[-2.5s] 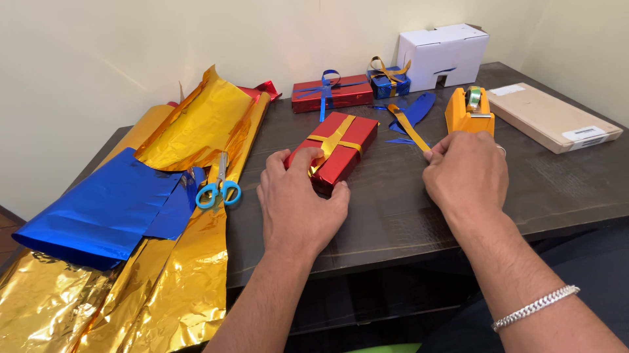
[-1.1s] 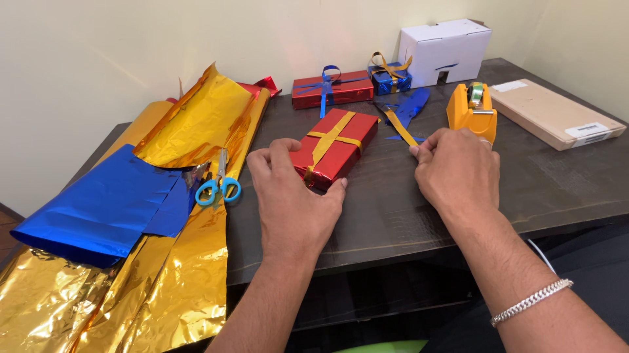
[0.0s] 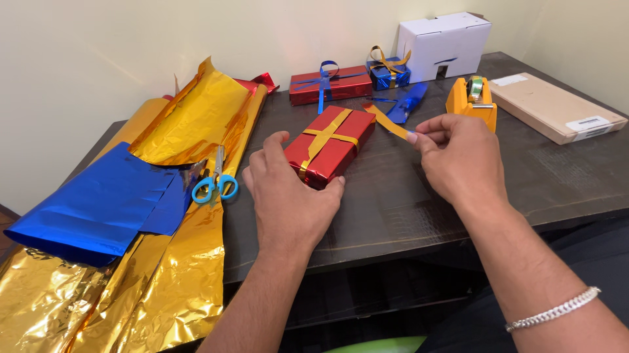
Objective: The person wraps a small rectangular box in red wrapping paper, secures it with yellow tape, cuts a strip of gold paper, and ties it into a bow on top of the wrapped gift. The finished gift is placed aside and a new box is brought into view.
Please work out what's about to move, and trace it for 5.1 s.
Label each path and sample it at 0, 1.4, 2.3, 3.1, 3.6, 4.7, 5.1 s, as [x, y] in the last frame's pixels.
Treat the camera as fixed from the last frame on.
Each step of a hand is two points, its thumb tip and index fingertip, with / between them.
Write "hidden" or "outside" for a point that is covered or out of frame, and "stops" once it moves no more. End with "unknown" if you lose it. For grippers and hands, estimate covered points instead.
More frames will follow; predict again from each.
gold paper strip for the bow: [390, 125] [340, 106] [335, 118] [349, 115] [358, 127] [338, 136] [346, 137]
left hand: [339, 184]/[282, 135] [330, 123]/[329, 128] [330, 116]/[328, 121] [337, 138]/[332, 128] [339, 142]/[344, 125] [341, 141]/[326, 140] [343, 147]/[335, 139]
right hand: [413, 136]/[421, 135] [371, 104]/[366, 109] [334, 142]/[337, 139] [353, 131]/[352, 132] [349, 140]/[346, 142] [340, 147]/[341, 127] [361, 133]/[358, 135]

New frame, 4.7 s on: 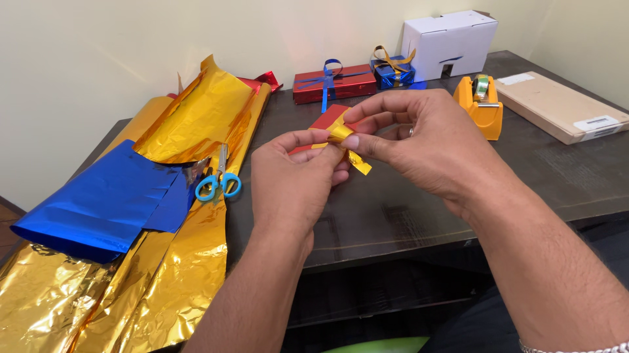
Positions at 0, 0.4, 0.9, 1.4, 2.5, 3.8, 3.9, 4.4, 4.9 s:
gold paper strip for the bow: [342, 135] [351, 137] [355, 143] [346, 137] [353, 142] [348, 122] [349, 122] [329, 119] [326, 127]
left hand: [345, 140]/[331, 139] [347, 146]/[339, 138] [345, 145]/[338, 138] [345, 145]/[334, 142] [346, 143]/[332, 132] [338, 124]/[319, 107] [326, 122]/[309, 113] [324, 149]/[320, 137] [322, 154]/[326, 146]
right hand: [345, 146]/[345, 126] [366, 133]/[363, 134] [364, 144]/[362, 142] [351, 152]/[351, 138] [367, 118]/[357, 129] [355, 134]/[351, 133] [359, 133]/[354, 132] [340, 124]/[346, 131] [341, 132]/[348, 135]

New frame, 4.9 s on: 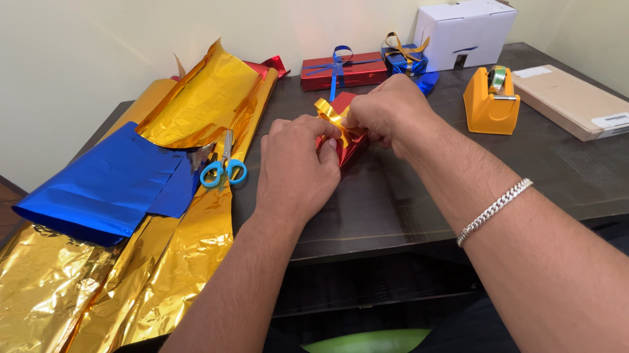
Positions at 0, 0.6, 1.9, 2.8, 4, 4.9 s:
gold paper strip for the bow: [333, 118] [337, 119] [340, 122] [341, 126] [342, 120] [353, 124]
left hand: [328, 146]/[333, 138] [341, 138]/[332, 124] [336, 138]/[336, 116] [333, 134]/[331, 133] [322, 136]/[335, 132] [332, 128]/[332, 130]
right hand: [348, 123]/[356, 126] [353, 124]/[355, 126] [348, 118]/[356, 118] [348, 129]/[353, 120] [357, 127]/[360, 106] [350, 147]/[351, 135]

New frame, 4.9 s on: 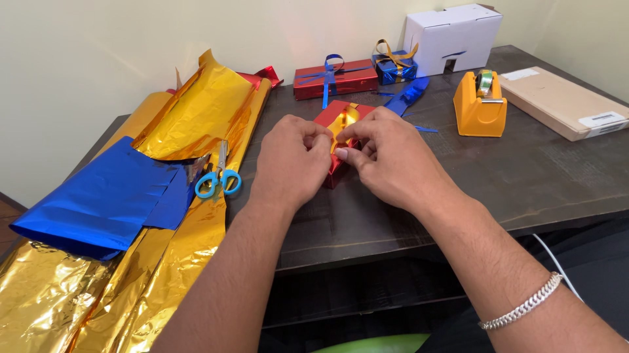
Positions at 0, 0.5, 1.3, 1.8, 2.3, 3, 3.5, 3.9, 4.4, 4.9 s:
gold paper strip for the bow: [344, 131] [334, 133] [336, 131] [328, 128] stops
right hand: [341, 154]/[342, 142] [339, 146]/[345, 136] [342, 135]/[349, 119] [341, 132]/[340, 116] [339, 136]/[344, 121] [357, 119]/[363, 104] [500, 97]/[507, 87] [480, 93]/[501, 108] [493, 91]/[492, 97] [500, 78]/[498, 88]

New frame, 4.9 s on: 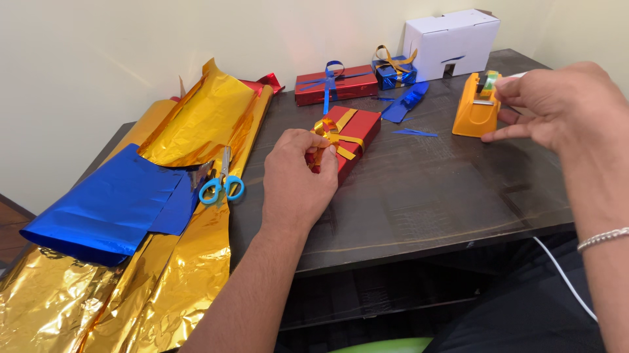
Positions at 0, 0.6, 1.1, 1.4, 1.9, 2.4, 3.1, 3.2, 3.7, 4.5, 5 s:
yellow tape dispenser: [477, 106] [469, 103] [460, 103] [461, 101] [458, 100] [443, 107] [443, 106] [444, 106] [443, 105] [437, 111] [437, 111]
small piece of clear tape: hidden hidden hidden hidden hidden hidden hidden hidden [480, 113] [343, 127] [334, 143]
right hand: [500, 81]/[499, 91] [492, 95]/[511, 94] [489, 106]/[510, 97] [487, 113]/[506, 101] [488, 107]/[494, 101] [496, 93]/[501, 105] [492, 108]/[489, 119] [490, 109]/[488, 120] [489, 114]/[507, 115] [345, 133]/[353, 99] [336, 141]/[335, 109]

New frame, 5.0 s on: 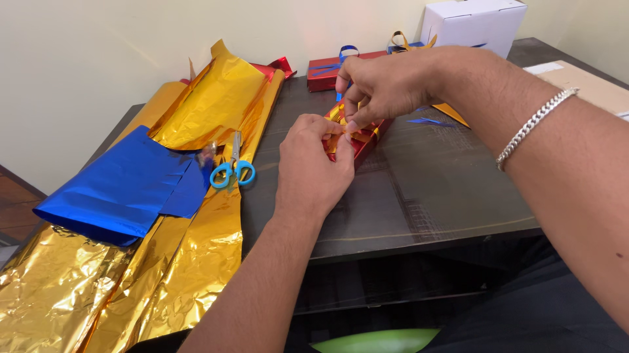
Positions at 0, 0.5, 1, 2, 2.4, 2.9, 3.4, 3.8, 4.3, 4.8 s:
gold paper strip for the bow: [340, 123] [340, 124] [338, 131] [348, 125] [346, 126] [345, 126] [342, 128] [342, 128] [344, 126] [357, 111]
left hand: [345, 138]/[339, 131] [345, 137]/[338, 132] [346, 136]/[336, 128] [344, 140]/[337, 139] [327, 138]/[335, 131] [326, 151]/[336, 137] [305, 144]/[307, 131] [291, 141]/[292, 130] [312, 130]/[306, 136] [320, 116]/[323, 119]
right hand: [350, 128]/[350, 94] [349, 133]/[348, 104] [354, 139]/[350, 120] [366, 127]/[374, 110] [391, 129]/[358, 121] [394, 148]/[363, 136] [392, 147]/[360, 128] [382, 153]/[396, 134] [356, 147]/[367, 157] [378, 131]/[371, 137]

